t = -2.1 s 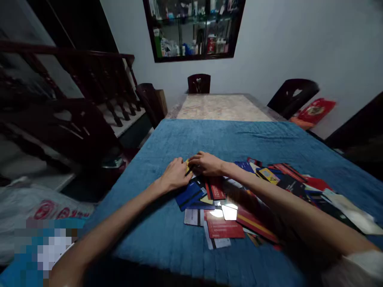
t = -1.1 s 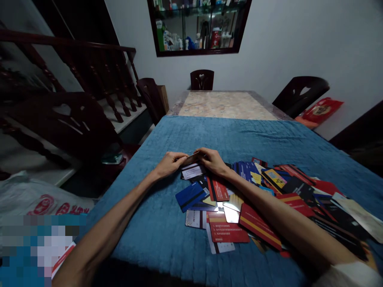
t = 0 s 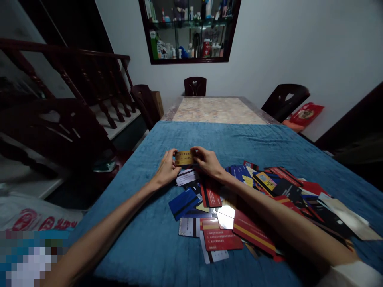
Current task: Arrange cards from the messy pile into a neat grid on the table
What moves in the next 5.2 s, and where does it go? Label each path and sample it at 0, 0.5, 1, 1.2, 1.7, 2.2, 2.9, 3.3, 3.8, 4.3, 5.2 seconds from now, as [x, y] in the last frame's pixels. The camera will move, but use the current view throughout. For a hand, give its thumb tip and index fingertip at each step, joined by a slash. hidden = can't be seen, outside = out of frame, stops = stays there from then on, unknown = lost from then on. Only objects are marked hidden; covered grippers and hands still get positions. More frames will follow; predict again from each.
gold card: [184, 158] [199, 148] [203, 140] stops
pale lavender card: [186, 177] [186, 177] [186, 177] [186, 177] [186, 177] [186, 177] [186, 177] [186, 177] [186, 177] [186, 177] [191, 163]
left hand: [179, 167]/[179, 153] [191, 154]/[195, 144] [197, 145]/[199, 139] [198, 144]/[199, 138] [198, 143]/[199, 138] [198, 143]/[199, 138] [193, 147]/[194, 141] [191, 155]/[193, 149] [188, 172]/[186, 170] [188, 183]/[189, 173] [184, 165]/[188, 169]
right hand: [196, 158]/[189, 151] [206, 150]/[203, 143] [209, 146]/[206, 139] [209, 144]/[206, 137] [208, 143]/[207, 137] [208, 143]/[207, 138] [210, 143]/[209, 135] [204, 151]/[201, 145] [192, 176]/[186, 170] [192, 180]/[186, 173] [199, 166]/[194, 167]

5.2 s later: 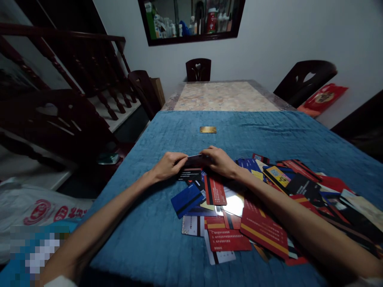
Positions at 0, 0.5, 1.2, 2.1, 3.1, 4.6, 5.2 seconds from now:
pale lavender card: [194, 156] [193, 158] [199, 150] [194, 151] [192, 148] [190, 128] [190, 128]
left hand: [186, 159]/[191, 163] [184, 159]/[191, 157] [187, 155]/[191, 150] [188, 151]/[190, 150] [184, 150]/[189, 142] [184, 133]/[187, 128] [183, 134]/[186, 129]
right hand: [202, 160]/[198, 161] [202, 161]/[197, 156] [203, 145]/[198, 145] [201, 154]/[196, 149] [203, 152]/[196, 144] [195, 133]/[195, 128] [194, 133]/[195, 131]

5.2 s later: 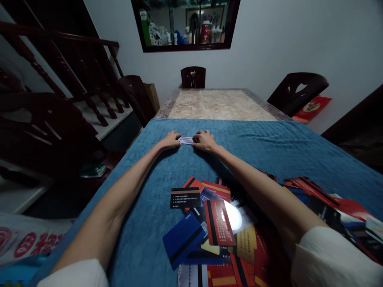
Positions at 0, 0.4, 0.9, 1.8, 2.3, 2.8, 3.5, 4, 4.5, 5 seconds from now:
black card with white text: [186, 198] [186, 198] [186, 198] [184, 196] [184, 196] [189, 183] [188, 176] [189, 169] [181, 166] [179, 169]
left hand: [179, 145]/[182, 140] [179, 145]/[180, 136] [173, 154]/[176, 144] [184, 208]/[184, 190] [179, 210]/[182, 195] [179, 188]/[178, 192] [178, 180]/[181, 184] [181, 179]/[185, 183] [175, 169]/[176, 162] [171, 171]/[173, 165]
right hand: [191, 145]/[192, 142] [192, 144]/[192, 142] [195, 148]/[191, 141] [194, 205]/[187, 193] [196, 211]/[186, 195] [200, 186]/[193, 187] [200, 182]/[198, 184] [199, 167]/[195, 167] [179, 165]/[175, 162] [188, 171]/[182, 166]

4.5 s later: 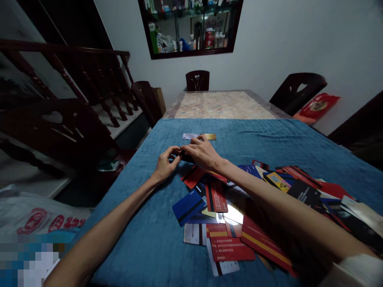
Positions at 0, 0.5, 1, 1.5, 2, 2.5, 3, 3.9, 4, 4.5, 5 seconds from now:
black card with white text: [186, 155] [184, 159] [185, 157] [187, 152] [190, 136] [191, 130] stops
left hand: [181, 156]/[182, 151] [178, 159]/[180, 154] [177, 164]/[182, 153] [178, 159]/[184, 147] [183, 140]/[187, 132] [185, 134]/[188, 130] [185, 132]/[188, 132] [185, 133]/[188, 133] [186, 133]/[188, 133] [185, 131]/[187, 124] [193, 145]/[197, 139]
right hand: [185, 152]/[181, 151] [192, 159]/[187, 156] [195, 163]/[188, 153] [194, 158]/[189, 145] [196, 142]/[195, 133] [195, 134]/[196, 128] [195, 132]/[196, 129] [196, 133]/[196, 130] [196, 133]/[197, 129] [201, 130]/[198, 125] [212, 150]/[207, 147]

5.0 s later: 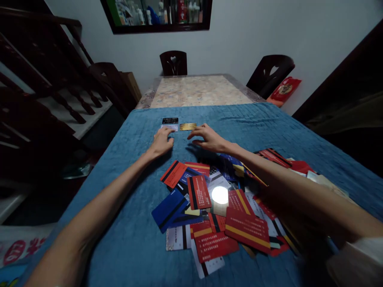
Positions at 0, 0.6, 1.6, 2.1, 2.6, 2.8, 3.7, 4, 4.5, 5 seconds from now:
red card with black stripe: [199, 192] [199, 193] [199, 175] [200, 170] [200, 169] [200, 170] [201, 168] [199, 169] [197, 167] [195, 163]
left hand: [172, 139]/[175, 131] [190, 170]/[197, 166] [195, 183]/[200, 172] [188, 174]/[198, 168] [188, 174]/[198, 167] [188, 174]/[198, 170] [192, 170]/[195, 163] [192, 170]/[195, 170] [184, 168]/[190, 165] [181, 165]/[188, 156]
right hand: [192, 143]/[186, 141] [210, 191]/[186, 186] [209, 180]/[203, 172] [213, 169]/[203, 164] [210, 170]/[200, 163] [210, 170]/[206, 171] [203, 164]/[197, 161] [198, 168]/[195, 166] [210, 168]/[201, 163] [207, 167]/[200, 155]

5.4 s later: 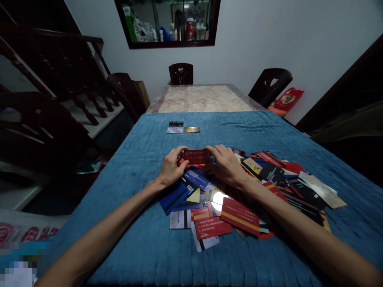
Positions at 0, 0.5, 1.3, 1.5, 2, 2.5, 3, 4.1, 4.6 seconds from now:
red card with black stripe: [196, 156] [190, 152] [173, 139] stops
left hand: [186, 161]/[189, 150] [181, 159]/[183, 144] [167, 144]/[170, 138] [166, 143]/[170, 138] [168, 143]/[170, 140] [167, 142]/[168, 138] [167, 142]/[168, 138] [185, 163]/[190, 156] [190, 179]/[198, 170]
right hand: [207, 162]/[203, 150] [199, 159]/[196, 146] [179, 145]/[179, 137] [179, 144]/[180, 137] [178, 142]/[180, 138] [177, 142]/[180, 138] [178, 142]/[179, 137] [202, 168]/[198, 161] [199, 192]/[198, 173]

